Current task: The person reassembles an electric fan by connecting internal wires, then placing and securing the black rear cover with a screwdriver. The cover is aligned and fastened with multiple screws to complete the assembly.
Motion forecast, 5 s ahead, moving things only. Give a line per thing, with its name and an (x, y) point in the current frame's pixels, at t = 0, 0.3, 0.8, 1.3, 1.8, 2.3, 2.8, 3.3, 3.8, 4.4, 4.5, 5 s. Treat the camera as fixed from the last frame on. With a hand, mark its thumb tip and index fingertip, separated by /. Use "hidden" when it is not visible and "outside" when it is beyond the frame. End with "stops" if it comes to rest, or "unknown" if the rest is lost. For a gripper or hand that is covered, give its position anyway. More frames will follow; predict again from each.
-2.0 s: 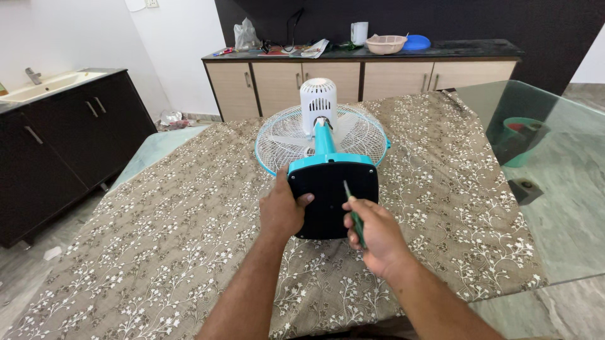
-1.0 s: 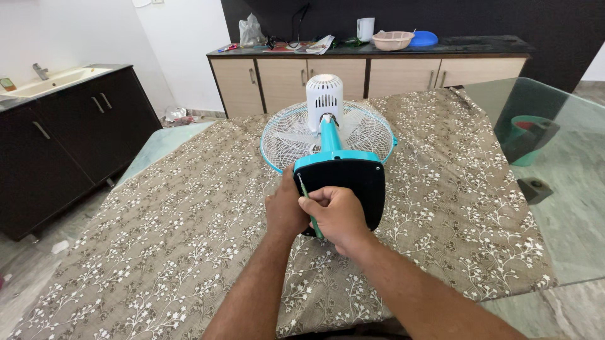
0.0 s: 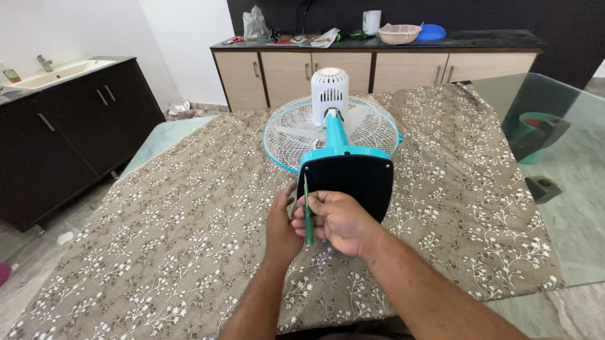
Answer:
green-handled screwdriver: (308, 212) (304, 205) (305, 200) (301, 200) (304, 201) (296, 197) (293, 199) (300, 201) (298, 193) (296, 200) (299, 192) (300, 199)
left hand: (306, 204)/(296, 178) (300, 214)/(309, 212) (305, 207)/(308, 216) (302, 208)/(304, 217) (300, 206)/(312, 212) (299, 195)/(299, 204) (297, 200)/(291, 201) (294, 200)/(313, 199) (298, 193)/(306, 182) (303, 201)/(295, 184) (296, 195)/(304, 188) (291, 196)/(307, 201)
right hand: (311, 196)/(302, 204) (304, 199)/(298, 203) (318, 171)/(319, 143) (314, 174)/(314, 150) (313, 172)/(312, 150) (312, 174)/(312, 151) stops

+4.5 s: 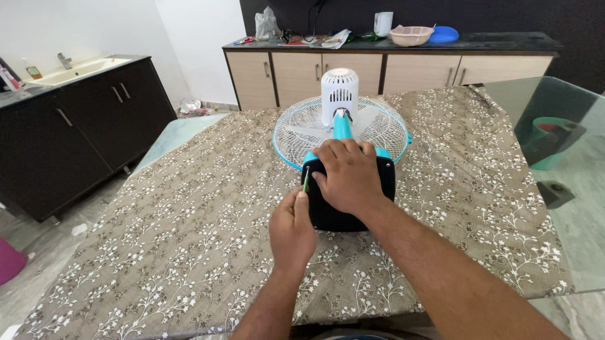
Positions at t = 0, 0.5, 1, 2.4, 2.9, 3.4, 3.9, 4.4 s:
green-handled screwdriver: (304, 189) (305, 195) (299, 191) (295, 194) (307, 197) (303, 188) (260, 217) (190, 255)
left hand: (302, 192)/(310, 185) (297, 193)/(313, 198) (301, 193)/(298, 202) (300, 194)/(292, 202) (299, 195)/(311, 206) (303, 189)/(305, 204) (266, 210)/(265, 220) (193, 264)/(185, 253)
right hand: (316, 175)/(316, 150) (316, 174)/(317, 149) (316, 180)/(317, 149) (321, 187)/(317, 151) (325, 183)/(316, 149) (327, 185)/(319, 151) (328, 194)/(321, 149) (338, 237)/(327, 205)

